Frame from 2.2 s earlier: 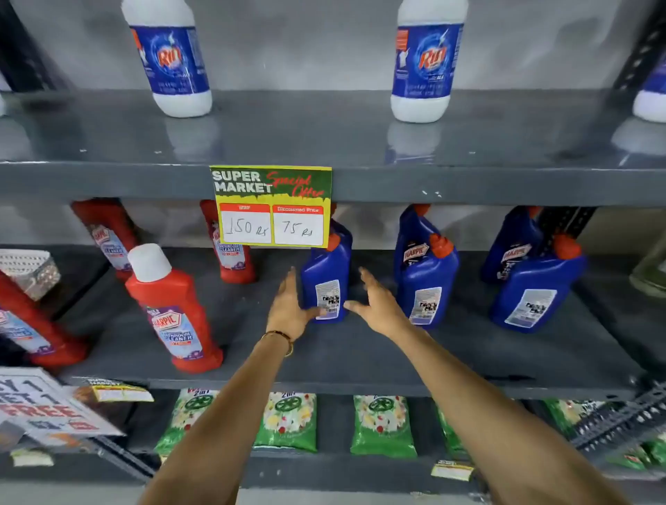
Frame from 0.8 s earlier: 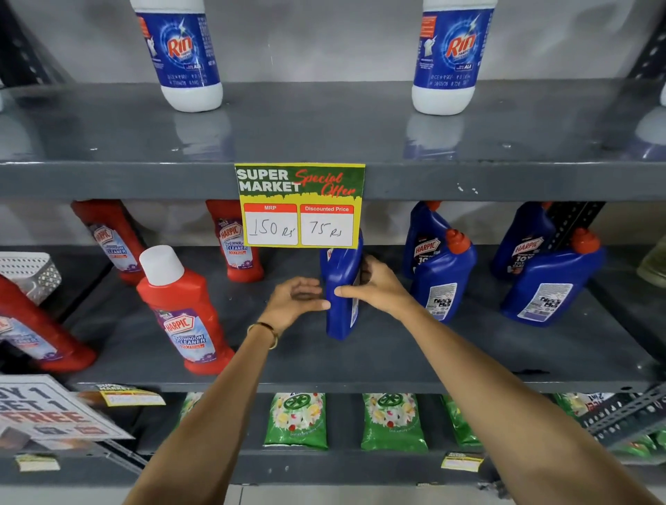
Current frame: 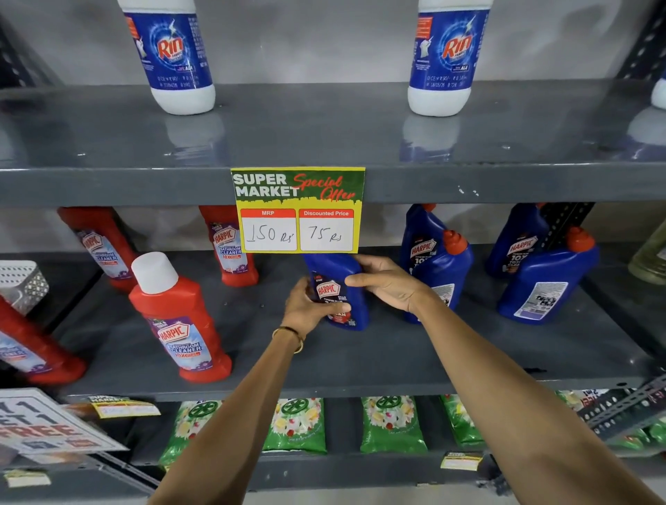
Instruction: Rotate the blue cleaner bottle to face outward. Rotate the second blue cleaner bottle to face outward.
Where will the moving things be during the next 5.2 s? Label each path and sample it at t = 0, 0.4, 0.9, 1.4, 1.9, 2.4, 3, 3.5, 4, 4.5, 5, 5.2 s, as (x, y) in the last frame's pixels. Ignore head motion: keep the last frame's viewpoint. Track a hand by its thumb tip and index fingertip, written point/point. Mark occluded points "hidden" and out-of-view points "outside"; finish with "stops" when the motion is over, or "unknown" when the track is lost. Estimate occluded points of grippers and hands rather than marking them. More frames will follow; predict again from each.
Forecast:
blue Harpic cleaner bottle: (442, 276) (442, 276) (442, 276) (442, 276) (442, 279) (447, 272) (475, 285) (474, 281) (451, 280) (449, 286) stops
left hand: (352, 308)/(328, 284) (351, 317)/(316, 293) (342, 318)/(313, 314) (418, 328)/(391, 322) (435, 317)/(414, 289) (451, 303)/(420, 291) (467, 319)/(447, 299) (460, 309)/(453, 290) (456, 305)/(423, 292) (453, 314)/(423, 301) (482, 339)/(452, 332) (515, 330)/(483, 321)
right hand: (345, 286)/(333, 262) (349, 296)/(342, 268) (364, 297)/(369, 275) (439, 322)/(446, 307) (451, 307)/(448, 285) (451, 290)/(447, 264) (470, 303)/(457, 276) (482, 296)/(458, 274) (463, 292)/(454, 265) (467, 302)/(456, 271) (527, 325)/(532, 316) (559, 316)/(566, 309)

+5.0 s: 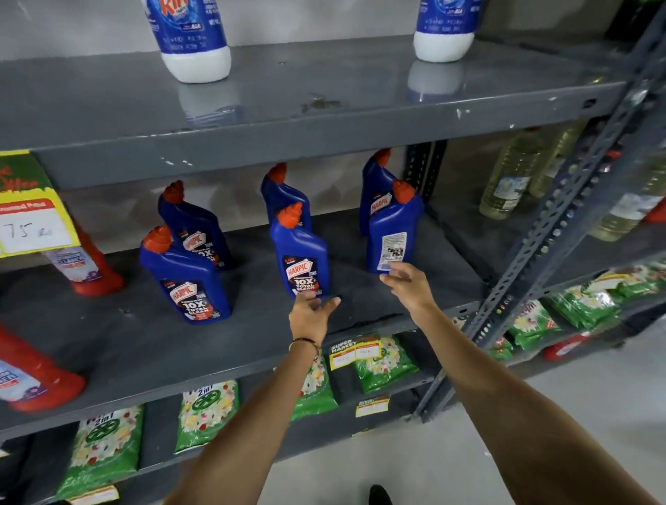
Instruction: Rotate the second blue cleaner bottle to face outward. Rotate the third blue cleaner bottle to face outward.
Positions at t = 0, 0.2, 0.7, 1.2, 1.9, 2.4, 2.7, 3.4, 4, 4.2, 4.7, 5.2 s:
blue Harpic cleaner bottle: (393, 231) (393, 231) (393, 232) (407, 226) (418, 228) (405, 227) (406, 231) (400, 234) (412, 244) (420, 253) (428, 261) (429, 262)
left hand: (338, 298)/(317, 297) (364, 285)/(344, 281) (391, 258)/(375, 239) (409, 246)/(384, 243) (418, 249)/(418, 252) (417, 252)/(388, 243) (418, 258)/(387, 248) (401, 270)/(386, 266) (409, 279)/(395, 280) (417, 290)/(402, 290) (422, 299)/(406, 296) (419, 304)/(401, 298)
right hand: (378, 277)/(386, 268) (404, 264)/(414, 256) (401, 251)/(403, 235) (399, 236)/(401, 213) (425, 221)/(403, 218) (419, 210)/(409, 199) (421, 219)/(412, 208) (412, 266)/(415, 253) (425, 273)/(424, 266) (435, 284)/(434, 274) (440, 293)/(440, 286) (440, 301)/(440, 290)

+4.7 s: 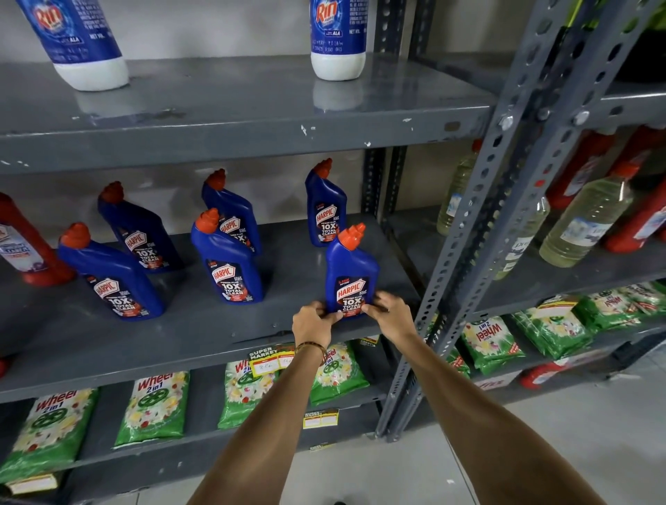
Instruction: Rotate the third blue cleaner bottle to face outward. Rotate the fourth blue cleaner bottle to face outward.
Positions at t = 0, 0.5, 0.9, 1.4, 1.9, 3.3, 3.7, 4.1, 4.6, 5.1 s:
blue Harpic cleaner bottle: (111, 276) (111, 276) (111, 276) (111, 276) (111, 276) (111, 276) (111, 276) (111, 276) (111, 275) (101, 292)
blue Harpic cleaner bottle: (227, 260) (227, 260) (227, 260) (227, 260) (229, 262) (223, 294) stops
left hand: (343, 312)/(331, 308) (338, 317)/(325, 310) (263, 332)/(254, 322) (214, 306)/(203, 298) (224, 294)/(218, 284) (212, 334)/(203, 322) (142, 345)/(142, 337) (87, 342)/(90, 336) (109, 316)/(108, 302) (95, 326)/(96, 318)
right hand: (363, 308)/(367, 301) (363, 316)/(368, 304) (334, 332)/(344, 335) (251, 308)/(275, 293) (252, 289)/(261, 278) (249, 325)/(253, 315) (238, 343)/(257, 335) (160, 341)/(178, 329) (137, 309)/(166, 288) (136, 319)/(155, 308)

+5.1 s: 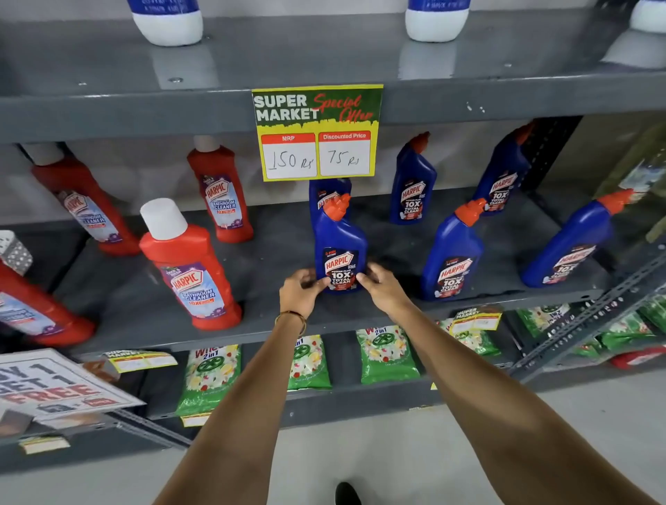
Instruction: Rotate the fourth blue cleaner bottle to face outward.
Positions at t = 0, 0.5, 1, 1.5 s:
blue Harpic cleaner bottle: (339, 247) (343, 266) stops
left hand: (329, 279)/(317, 272) (333, 298)/(319, 292) stops
right hand: (356, 275)/(359, 266) (362, 291)/(361, 284) stops

